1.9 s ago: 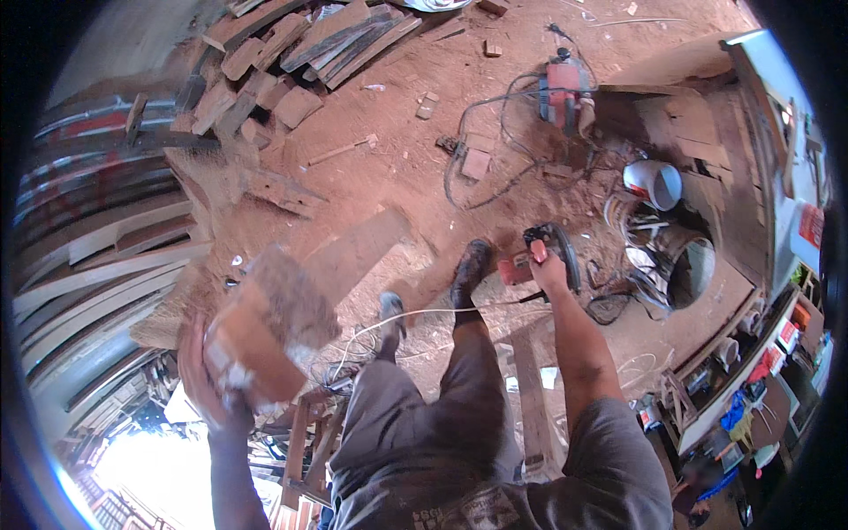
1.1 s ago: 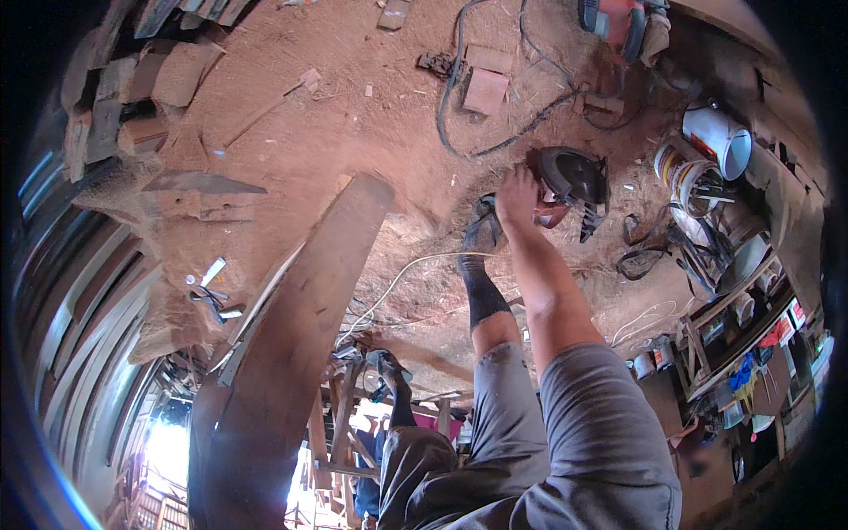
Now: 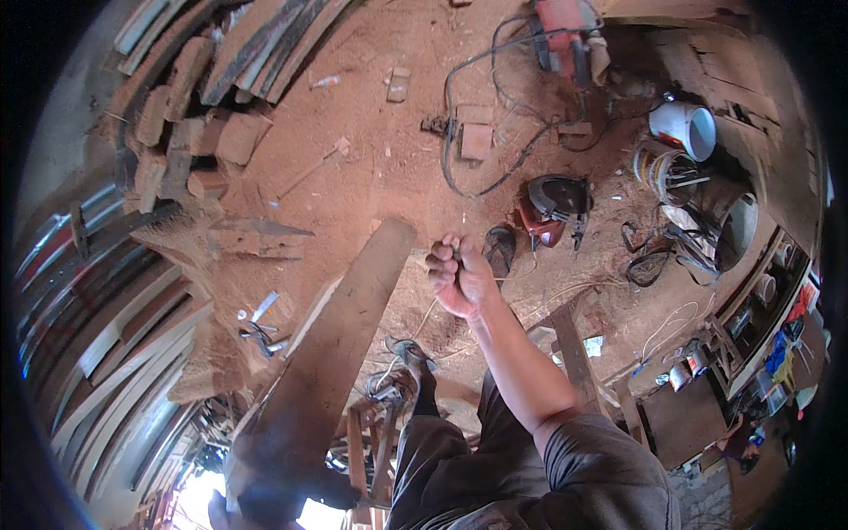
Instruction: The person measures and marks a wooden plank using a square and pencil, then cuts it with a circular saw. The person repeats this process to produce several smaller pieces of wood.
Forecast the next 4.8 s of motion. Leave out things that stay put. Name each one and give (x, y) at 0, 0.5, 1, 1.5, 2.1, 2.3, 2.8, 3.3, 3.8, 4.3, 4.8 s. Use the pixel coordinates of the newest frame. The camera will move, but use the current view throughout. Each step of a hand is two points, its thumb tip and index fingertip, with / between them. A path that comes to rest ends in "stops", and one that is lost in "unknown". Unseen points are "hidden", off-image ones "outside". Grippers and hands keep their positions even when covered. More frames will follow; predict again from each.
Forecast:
left hand: (277, 497)/(209, 472) (279, 513)/(220, 502) (281, 523)/(257, 512) (282, 518)/(259, 508) (254, 488)/(233, 475) (238, 475)/(216, 459) (269, 486)/(242, 469) (289, 525)/(281, 529) (228, 478)/(224, 477) (226, 470)/(210, 456) (226, 472)/(216, 457)
right hand: (468, 238)/(448, 241) (479, 405)/(435, 390) outside (293, 482)/(312, 450) (247, 489)/(256, 464) (234, 495)/(246, 470) (554, 419)/(551, 396) outside (203, 385)/(205, 367) (282, 296)/(284, 293) (291, 288)/(284, 278)

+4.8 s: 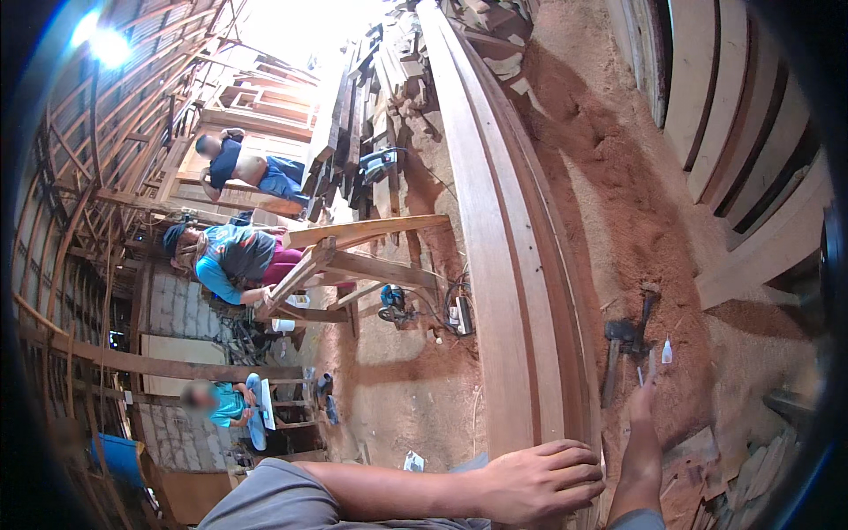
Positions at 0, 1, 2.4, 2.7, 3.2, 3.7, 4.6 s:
metal try square with black handle: (652, 364) (679, 397) outside outside outside outside outside
left hand: (568, 509)/(604, 478) (584, 491)/(603, 474) outside outside outside outside outside
right hand: (636, 388)/(647, 377) (668, 434)/(676, 429) outside outside outside outside outside

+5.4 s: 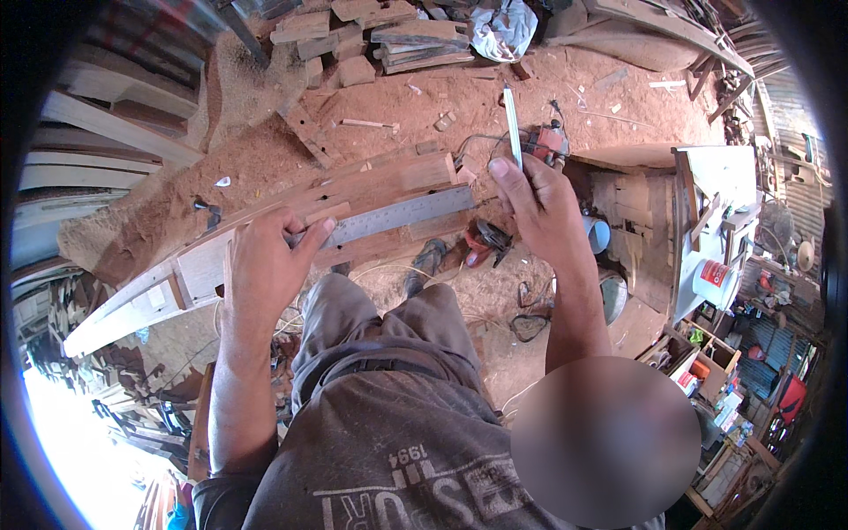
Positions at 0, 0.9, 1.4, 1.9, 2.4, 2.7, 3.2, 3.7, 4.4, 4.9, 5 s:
metal try square with black handle: (384, 219) (386, 219) (388, 217) (389, 214) (436, 204) (440, 216) (445, 237) (449, 236) (473, 204) (286, 141) (283, 162)
white marking pen: (511, 129) (537, 187) (526, 173) (558, 175) (504, 319) (483, 328) (531, 265) (501, 227) hidden hidden hidden
left hand: (329, 225)/(296, 241) (329, 225)/(298, 239) (327, 226)/(298, 240) (327, 228)/(300, 242) (418, 187)/(417, 145) (412, 183)/(414, 154) (411, 189)/(416, 159) (416, 190)/(420, 159) (419, 185)/(422, 154) (152, 251)/(146, 244) (155, 253)/(150, 247)
right hand: (503, 163)/(502, 177) (479, 190)/(484, 176) (473, 187)/(479, 180) (493, 176)/(496, 169) (473, 290)/(474, 277) (467, 304)/(460, 295) (505, 243)/(499, 224) (477, 215)/(477, 192) (495, 267)/(482, 262) (296, 139)/(296, 127) (292, 152)/(290, 146)

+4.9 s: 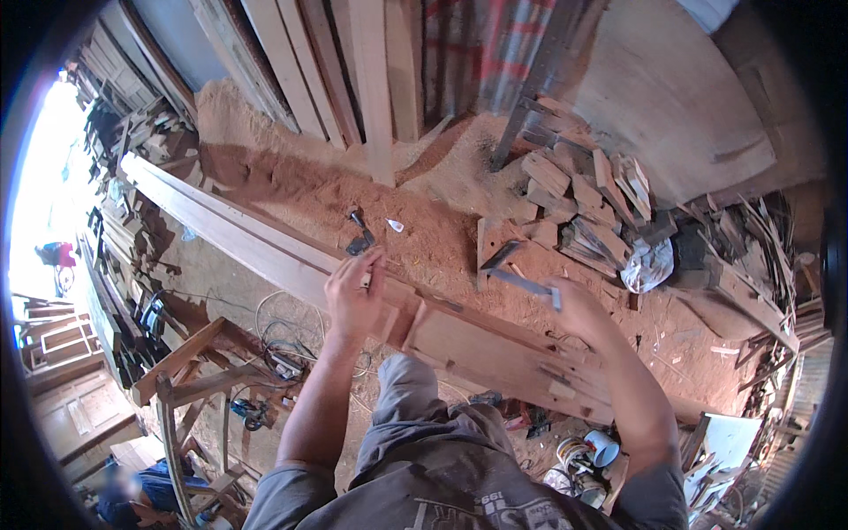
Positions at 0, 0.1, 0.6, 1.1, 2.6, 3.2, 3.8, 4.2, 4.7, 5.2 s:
red circular saw: (527, 417) hidden hidden hidden (558, 461) (636, 489) (634, 454) (637, 439) stops
metal try square with black handle: (517, 278) (480, 275) (469, 280) (461, 281) stops
left hand: (386, 266)/(387, 254) (374, 262)/(373, 252) (392, 269)/(391, 254) (481, 325)/(490, 307) (518, 382)/(533, 348) (566, 384)/(576, 371) (572, 395)/(584, 387) (565, 406)/(583, 390) (563, 411)/(594, 397) (567, 413)/(593, 396)
right hand: (547, 300)/(547, 288) (509, 286)/(508, 278) (471, 267)/(472, 251) (670, 321)/(666, 318) (552, 459)/(551, 462) (628, 500)/(631, 491) (618, 483)/(627, 472) (631, 470)/(634, 453) stops

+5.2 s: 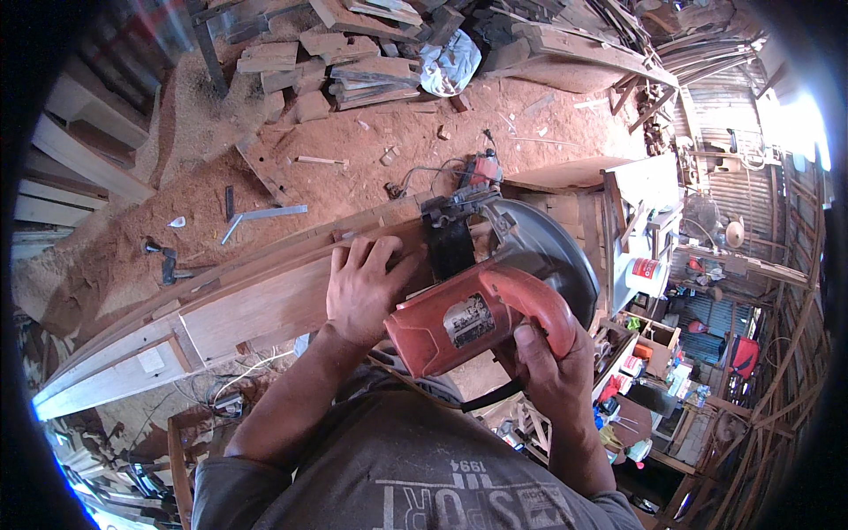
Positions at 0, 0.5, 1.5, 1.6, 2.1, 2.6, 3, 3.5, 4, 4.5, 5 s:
red circular saw: (493, 286) (492, 282) (489, 274) (489, 273) (495, 266) (547, 323) (476, 312) (445, 284) (426, 263) stops
left hand: (406, 287)/(421, 249) (409, 290)/(422, 248) (409, 294)/(422, 252) (409, 293)/(419, 254) (402, 290)/(418, 257) (372, 270)/(385, 252) (384, 244)/(353, 207) (418, 255)/(354, 213) (381, 227)/(326, 204) (376, 219)/(324, 202) (389, 228)/(338, 204)
right hand: (527, 326)/(513, 289) (526, 319)/(515, 284) (525, 315)/(512, 280) (524, 317)/(512, 285) (522, 310)/(514, 281) (545, 338)/(537, 327) (466, 310)/(468, 308) (433, 283)/(437, 283) (381, 234)/(383, 233) (350, 171)/(351, 167) (393, 191)/(387, 185)

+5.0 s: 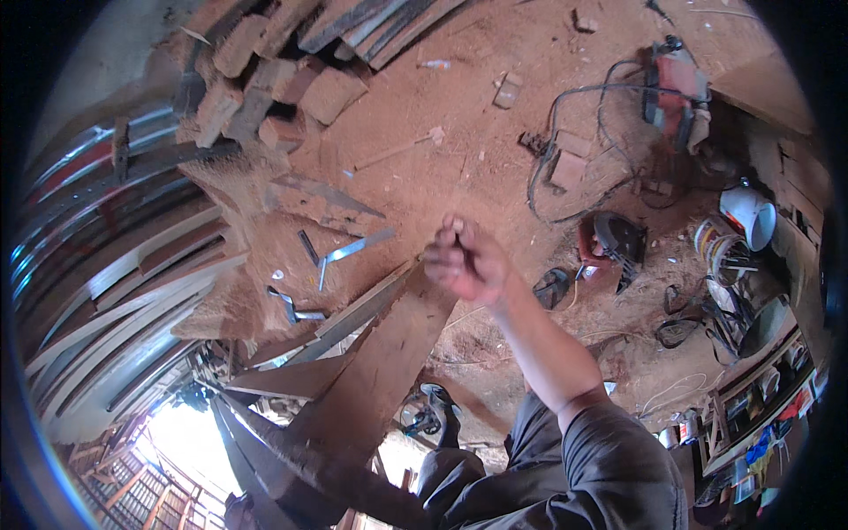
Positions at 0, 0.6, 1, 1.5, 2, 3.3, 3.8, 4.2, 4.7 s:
thin wooden strip: hidden hidden outside outside outside outside (270, 502) (217, 410) (207, 418)
left hand: (289, 504)/(252, 440) (306, 526)/(263, 479) (319, 527)/(287, 521) outside outside outside (276, 497)/(261, 489) (232, 431)/(220, 425) (233, 435)/(215, 423)
right hand: (467, 227)/(450, 220) (551, 522)/outside outside/(472, 525) outside outside outside (278, 521)/(270, 502) (246, 314)/(248, 297) (365, 249)/(367, 244)

